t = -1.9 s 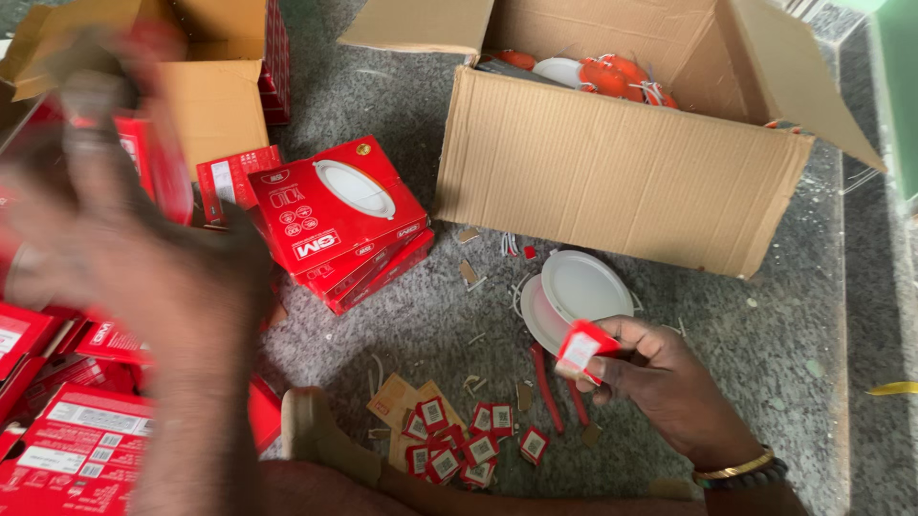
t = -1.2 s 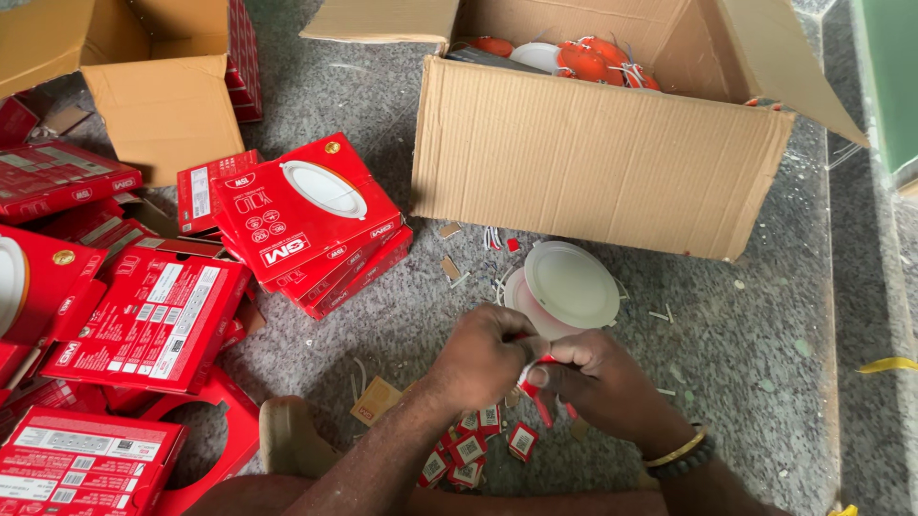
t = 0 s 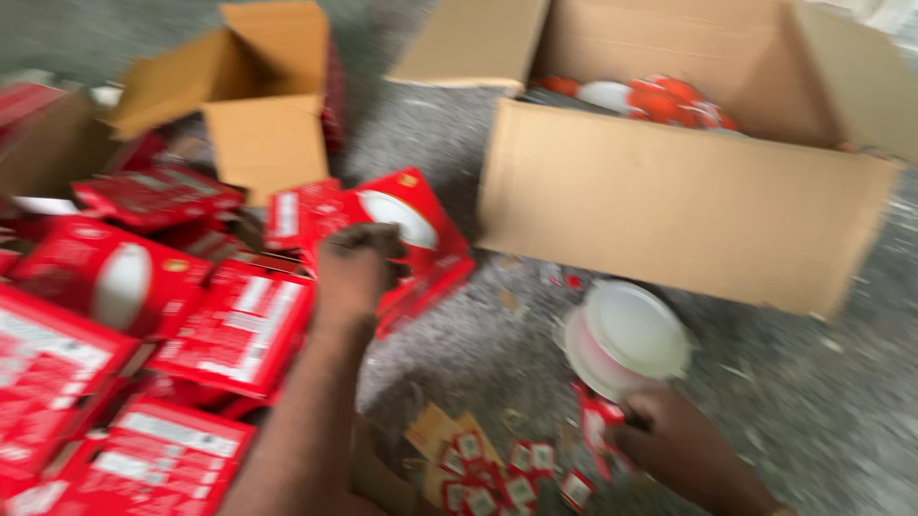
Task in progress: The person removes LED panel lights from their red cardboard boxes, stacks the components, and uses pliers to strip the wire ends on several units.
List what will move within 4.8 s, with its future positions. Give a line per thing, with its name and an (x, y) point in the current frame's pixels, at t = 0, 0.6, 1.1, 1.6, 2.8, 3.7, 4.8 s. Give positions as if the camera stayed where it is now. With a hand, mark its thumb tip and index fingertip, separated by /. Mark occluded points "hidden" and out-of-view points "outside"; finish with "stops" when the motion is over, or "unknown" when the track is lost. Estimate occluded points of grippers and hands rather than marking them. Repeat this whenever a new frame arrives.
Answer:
red LED panel light box: (158, 196) (158, 196) (179, 95) (442, 326) (549, 465) (542, 471) (557, 307)
red cardboard tab with white text label: (600, 426) hidden hidden hidden (317, 376) stops
left hand: (388, 235)/(400, 234) (217, 203)/(178, 203) (127, 147)/(127, 121) (358, 221)/(376, 195) (591, 375)/(592, 354) (587, 358)/(587, 367) (410, 344)/(370, 240)
right hand: (600, 424)/(616, 442) (619, 454)/(631, 436) (594, 456)/(587, 418) (601, 412)/(606, 324) (605, 385)/(614, 393) (599, 410)/(621, 395) (642, 353)/(642, 349)

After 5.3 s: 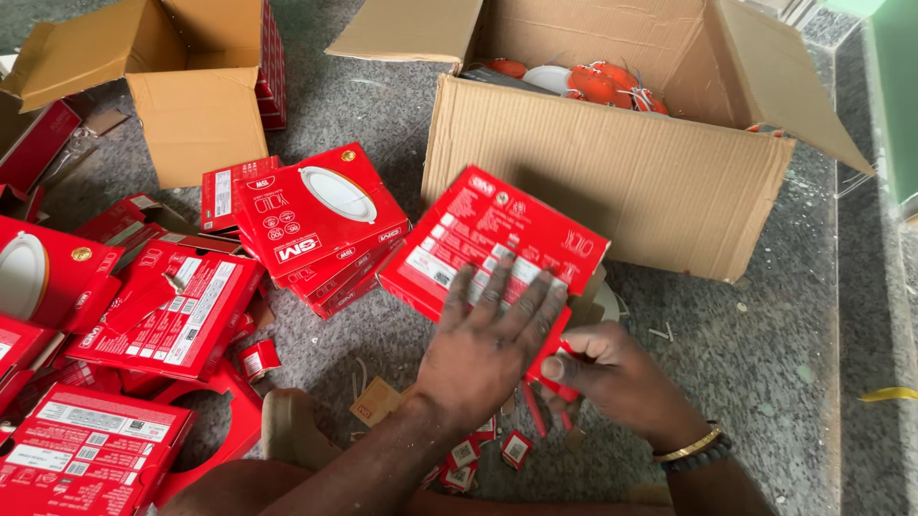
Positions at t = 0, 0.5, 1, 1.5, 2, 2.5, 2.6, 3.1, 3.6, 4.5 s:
red LED panel light box: (495, 251) (435, 231) (149, 310) stops
red LED panel light box: (320, 209) (320, 209) (320, 209) (320, 209) (320, 209) (320, 209) (320, 209) (318, 199) (345, 177) (473, 286)
red cardboard tab with QR code: hidden (558, 345) (538, 347) (522, 379) (520, 342) (505, 411) (503, 407) (503, 408) (471, 408) (471, 408)
left hand: (523, 351)/(556, 288) (485, 297)/(494, 234) (460, 308)/(436, 271) (523, 365)/(516, 367) (502, 312)/(504, 338) (87, 240)/(127, 230) (47, 275)/(87, 258) (318, 234)/(267, 243) (324, 209)/(323, 214) (304, 231)/(375, 247)
right hand: (544, 367)/(553, 391) (542, 348)/(540, 347) (544, 339)/(540, 336) (522, 374)/(526, 376) (509, 350)/(525, 359) (506, 425)/(510, 416) (506, 414)/(507, 413) (513, 418)/(510, 413) (522, 356)/(523, 340) (529, 347)/(543, 321)

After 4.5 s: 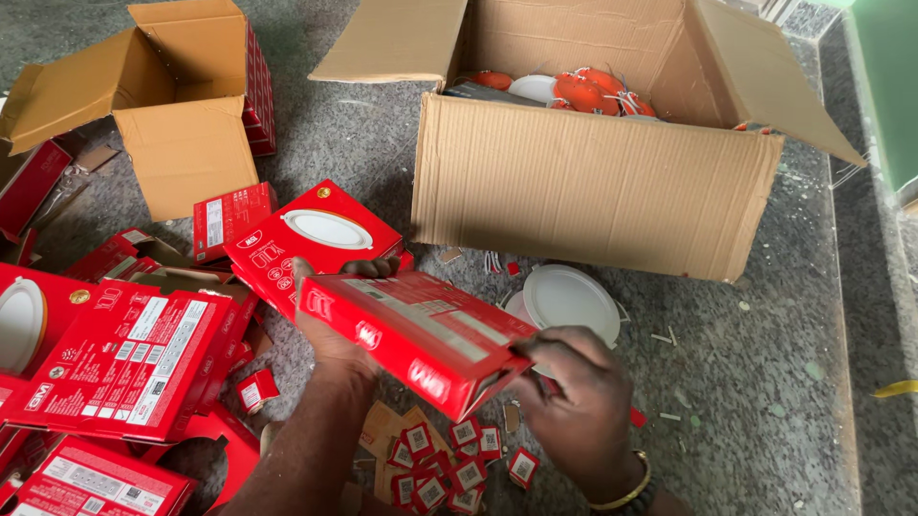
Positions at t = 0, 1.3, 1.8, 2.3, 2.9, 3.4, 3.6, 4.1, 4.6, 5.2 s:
red LED panel light box: (419, 333) (529, 300) (502, 310) (512, 322) (513, 310) (516, 304) (504, 289) (527, 299) (513, 298) (529, 290)
left hand: (282, 264)/(355, 275) (456, 312)/(449, 276) (449, 327)/(429, 233) (471, 344)/(460, 240) (458, 315)/(426, 234) (470, 312)/(421, 232) (451, 296)/(420, 237) (519, 341)/(510, 310) (504, 331)/(496, 309) (495, 329)/(488, 302)
right hand: (513, 370)/(524, 342) (607, 312)/(627, 298) (584, 326)/(571, 326) (571, 347)/(564, 338) (579, 315)/(632, 299) (597, 319)/(575, 327) (584, 321)/(572, 312) (597, 307)/(596, 292) (598, 306)/(588, 297) (617, 314)/(608, 312)

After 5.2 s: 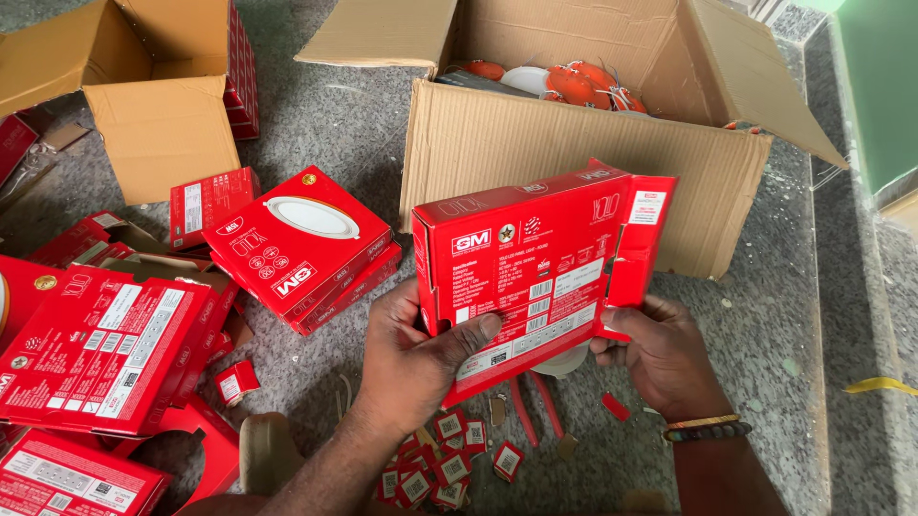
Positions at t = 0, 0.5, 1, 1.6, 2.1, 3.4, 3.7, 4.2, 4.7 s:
red LED panel light box: (528, 284) (484, 324) (454, 424) (441, 452) (518, 300) (396, 239) (500, 380) (510, 311) (579, 235)
red cardboard tab with QR code: hidden hidden hidden hidden (596, 380) (592, 361) (602, 360) (622, 356) (628, 347)
left hand: (490, 323)/(484, 294) (504, 339)/(502, 269) (509, 382)/(518, 369) (472, 330)/(490, 331) (536, 370)/(549, 294) (361, 285)/(363, 212) (435, 322)/(440, 317) (398, 285)/(438, 311) (449, 311)/(438, 297)
right hand: (611, 309)/(602, 307) (578, 356)/(565, 352) (533, 394)/(509, 375) (506, 412)/(504, 398) (585, 358)/(578, 366) (592, 347)/(575, 344) (578, 368)/(567, 330) (571, 353)/(567, 341) (621, 304)/(613, 308)

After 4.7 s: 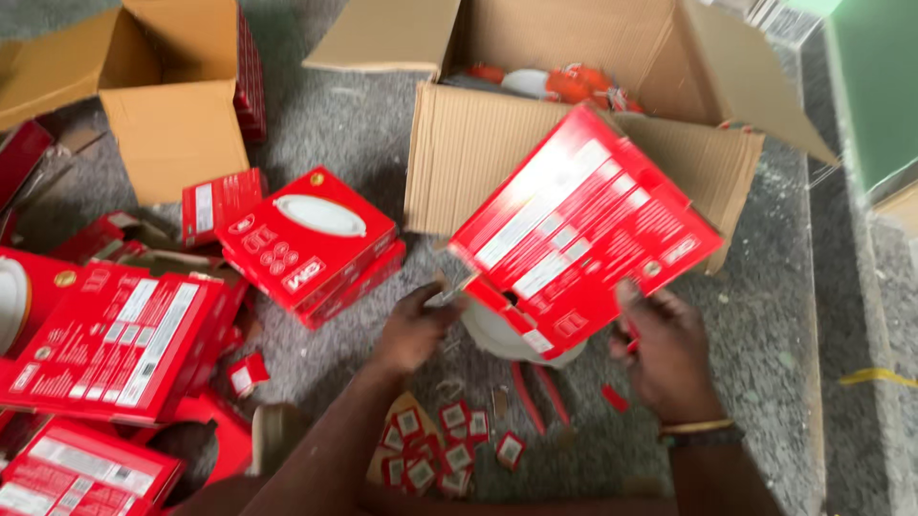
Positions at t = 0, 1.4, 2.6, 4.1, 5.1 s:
red LED panel light box: (307, 236) (307, 236) (307, 224) (558, 285) (521, 308)
red cardboard tab with QR code: (628, 337) (524, 373) hidden hidden hidden
left hand: (454, 304)/(442, 291) (530, 376)/(523, 378) (305, 263)/(252, 272) (509, 340)/(510, 294) (467, 282)/(453, 270)
right hand: (622, 295)/(614, 299) (521, 386)/(531, 392) (616, 391)/(627, 398) (574, 330)/(557, 294) (574, 335)/(571, 337)

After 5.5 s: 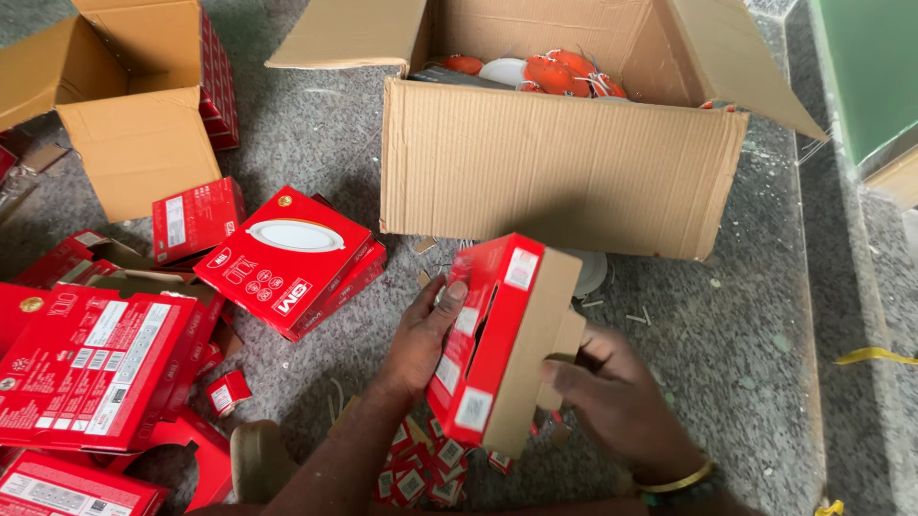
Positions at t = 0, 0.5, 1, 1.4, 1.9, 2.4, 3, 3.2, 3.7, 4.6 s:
red LED panel light box: (495, 337) (507, 333) (495, 331) (471, 307) (468, 295) (514, 367) (511, 390) (512, 409) (470, 424) (501, 432)
left hand: (455, 288)/(444, 281) (493, 331)/(479, 317) (484, 311)/(513, 330) (498, 311)/(511, 308) (509, 331)/(501, 322) (523, 362)/(547, 312) (505, 355)/(525, 335) (521, 340)/(520, 329) (508, 315)/(497, 335) (508, 307)/(499, 333)
right hand: (549, 366)/(524, 341) (545, 355)/(524, 334) (554, 332)/(532, 319) (543, 313)/(535, 288) (545, 335)/(542, 325) (555, 341)/(550, 330) (529, 352)/(538, 337) (532, 347)/(534, 337) (515, 347)/(511, 343) (511, 366)/(511, 358)

